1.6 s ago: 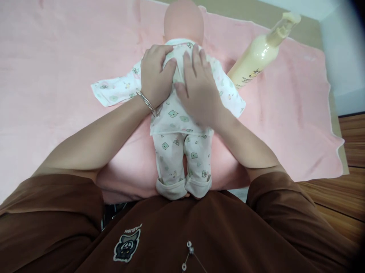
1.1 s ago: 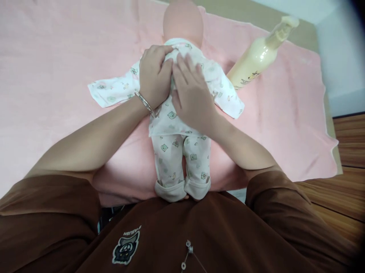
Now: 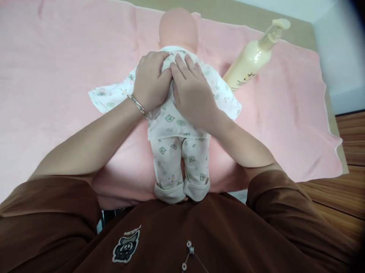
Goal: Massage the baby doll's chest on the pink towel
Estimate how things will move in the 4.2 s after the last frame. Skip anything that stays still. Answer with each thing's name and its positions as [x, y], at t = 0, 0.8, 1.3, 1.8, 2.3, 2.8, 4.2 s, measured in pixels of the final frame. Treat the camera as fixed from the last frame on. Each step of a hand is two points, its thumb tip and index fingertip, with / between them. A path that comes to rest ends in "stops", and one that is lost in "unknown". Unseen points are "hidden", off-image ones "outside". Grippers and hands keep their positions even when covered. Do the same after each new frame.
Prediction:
left hand: [169, 70]/[175, 58] [170, 75]/[175, 69] [169, 66]/[174, 72] [173, 81]/[168, 79] [168, 75]/[171, 58] [168, 74]/[168, 59] [167, 78]/[172, 74]
right hand: [179, 85]/[169, 64] [184, 80]/[181, 57] [176, 87]/[179, 59] [187, 71]/[189, 59] [183, 73]/[187, 71] [182, 72]/[188, 67] [186, 77]/[191, 58]

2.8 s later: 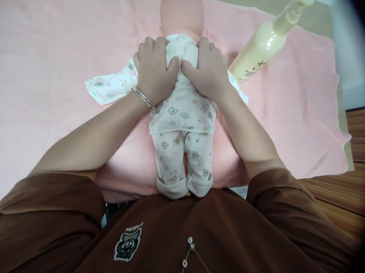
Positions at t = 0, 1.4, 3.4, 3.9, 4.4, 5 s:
left hand: [170, 63]/[170, 46] [169, 67]/[175, 63] [162, 59]/[172, 55] [166, 69]/[176, 58] [167, 58]/[169, 47] [165, 59]/[167, 49]
right hand: [185, 61]/[192, 56] [190, 66]/[195, 44] [181, 65]/[195, 39] [190, 61]/[196, 40] [187, 53]/[190, 53] [188, 57]/[190, 51]

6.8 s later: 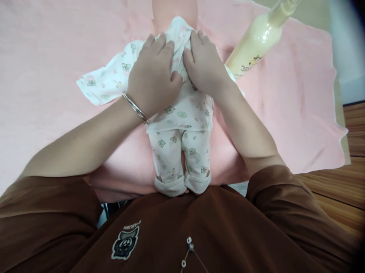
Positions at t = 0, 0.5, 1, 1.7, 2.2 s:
left hand: [171, 81]/[182, 57] [168, 74]/[171, 48] [163, 56]/[164, 41] [163, 57]/[161, 46] [162, 59]/[165, 44]
right hand: [192, 52]/[185, 39] [188, 56]/[184, 42] [183, 57]/[182, 54] [185, 49]/[189, 47] [199, 57]/[186, 7]

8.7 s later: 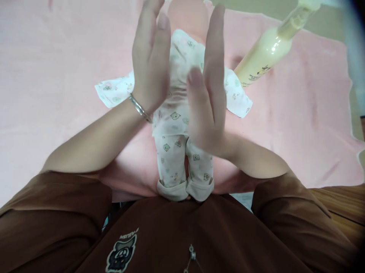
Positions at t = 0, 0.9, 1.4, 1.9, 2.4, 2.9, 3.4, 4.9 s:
left hand: [162, 27]/outside [176, 63]/[183, 56] [180, 56]/[184, 57] [177, 60]/[184, 51] [181, 59]/[182, 60] [189, 76]/[189, 56] [175, 60]/[181, 59] [178, 65]/[183, 67]
right hand: [190, 72]/[197, 17] [182, 88]/[170, 60] [184, 88]/[172, 64] [180, 98]/[173, 66] [188, 82]/[172, 56] [199, 67]/[190, 45] [192, 80]/[191, 59] [195, 75]/[202, 50]

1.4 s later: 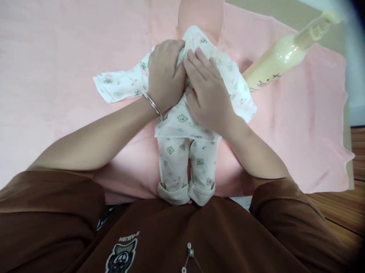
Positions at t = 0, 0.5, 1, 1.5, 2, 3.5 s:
left hand: [191, 54]/[194, 55] [188, 58]/[195, 49] [192, 57]/[191, 59] [198, 76]/[199, 55] [184, 57]/[190, 57] [186, 63]/[191, 66]
right hand: [193, 89]/[181, 61] [188, 99]/[183, 64] [196, 83]/[182, 53] [209, 68]/[201, 43] [201, 81]/[201, 58] [204, 76]/[213, 50]

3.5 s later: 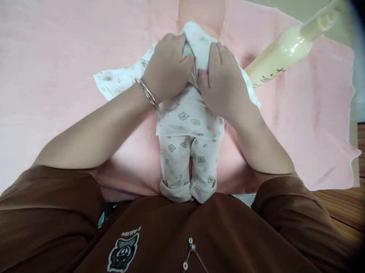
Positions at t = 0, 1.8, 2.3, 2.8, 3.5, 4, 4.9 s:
left hand: [187, 59]/[192, 62] [192, 44]/[185, 52] [196, 45]/[192, 47] [187, 64]/[194, 59] [185, 64]/[189, 58] [187, 67]/[194, 55] [186, 60]/[186, 45]
right hand: [206, 72]/[214, 44] [206, 72]/[205, 58] [205, 69]/[200, 56] unknown

